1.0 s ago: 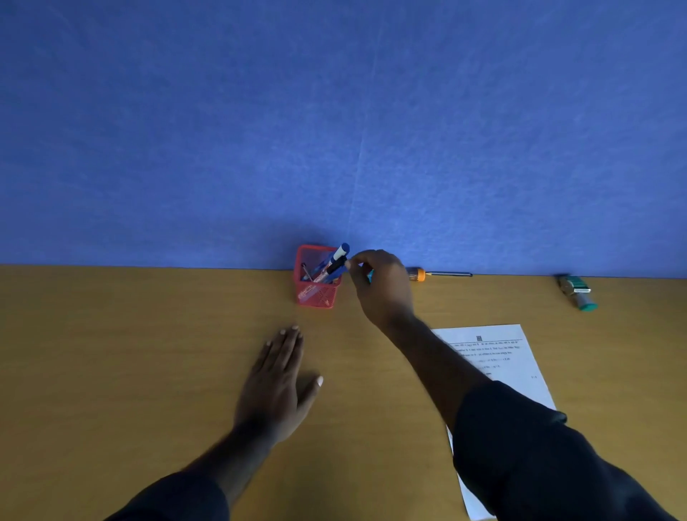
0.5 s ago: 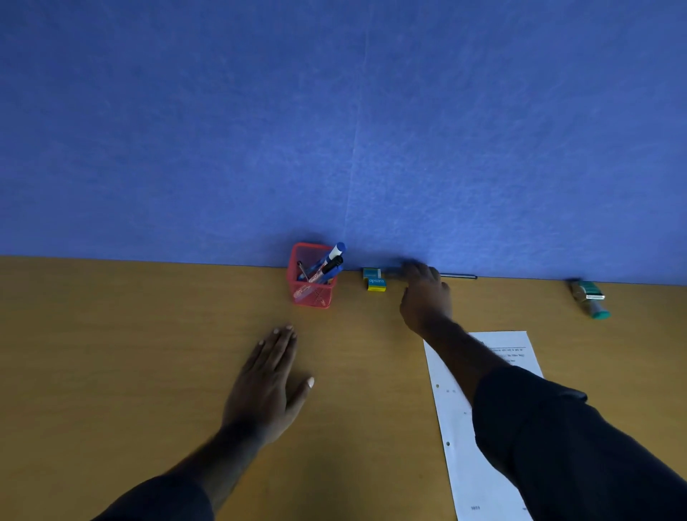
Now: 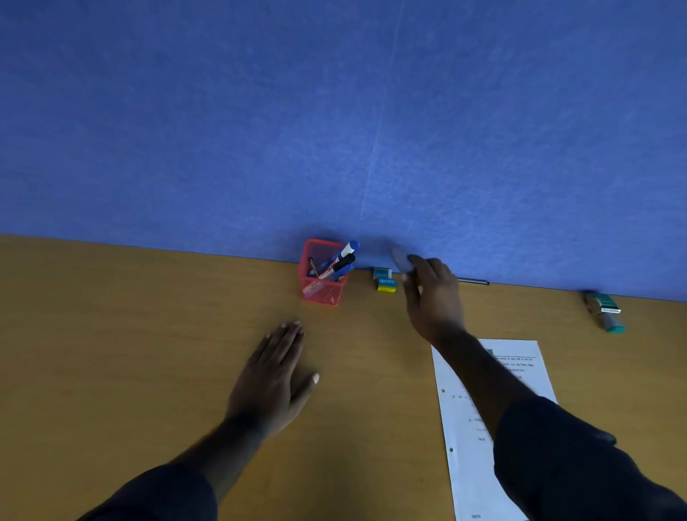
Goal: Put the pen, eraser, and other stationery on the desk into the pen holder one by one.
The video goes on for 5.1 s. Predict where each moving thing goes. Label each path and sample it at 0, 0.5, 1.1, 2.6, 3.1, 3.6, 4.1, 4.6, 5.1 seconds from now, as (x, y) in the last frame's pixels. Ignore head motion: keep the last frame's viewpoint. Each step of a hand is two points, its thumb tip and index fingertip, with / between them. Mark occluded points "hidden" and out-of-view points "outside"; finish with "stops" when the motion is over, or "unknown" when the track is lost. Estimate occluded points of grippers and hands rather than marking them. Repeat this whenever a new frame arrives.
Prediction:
glue bottle with orange cap: (403, 260) (336, 232) (315, 264) stops
short dark pencil: (471, 280) (471, 280) (471, 280) hidden (384, 252) (330, 268) hidden hidden hidden
right hand: (408, 274)/(409, 258) (335, 242)/(336, 223) (331, 246)/(332, 230) (453, 299)/(443, 289) (394, 247)/(401, 228) (345, 257)/(341, 254) (332, 256)/(336, 254) (387, 259)/(385, 252) (390, 298)/(394, 269)

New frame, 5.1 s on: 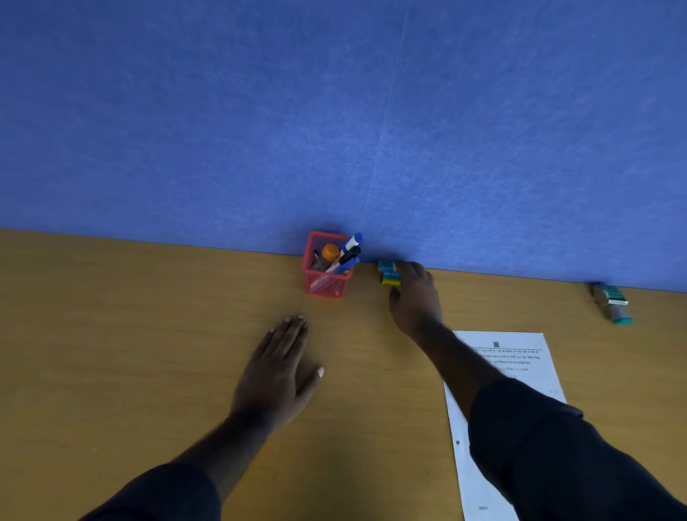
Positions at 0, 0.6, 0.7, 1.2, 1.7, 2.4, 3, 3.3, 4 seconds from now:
teal and yellow eraser: (386, 266) (388, 264) (388, 263) (390, 261) (341, 232) hidden hidden hidden hidden
teal and yellow eraser: (391, 278) (373, 284) (370, 285) (382, 311) (382, 311) (382, 311) (385, 311) (396, 271) (335, 245)
right hand: (396, 291)/(399, 262) (374, 295)/(378, 270) (371, 296)/(375, 271) (387, 268)/(390, 253) (351, 240)/(344, 225) (397, 260)/(396, 245) (379, 313)/(382, 298) (389, 270)/(388, 260) (342, 248)/(333, 238)

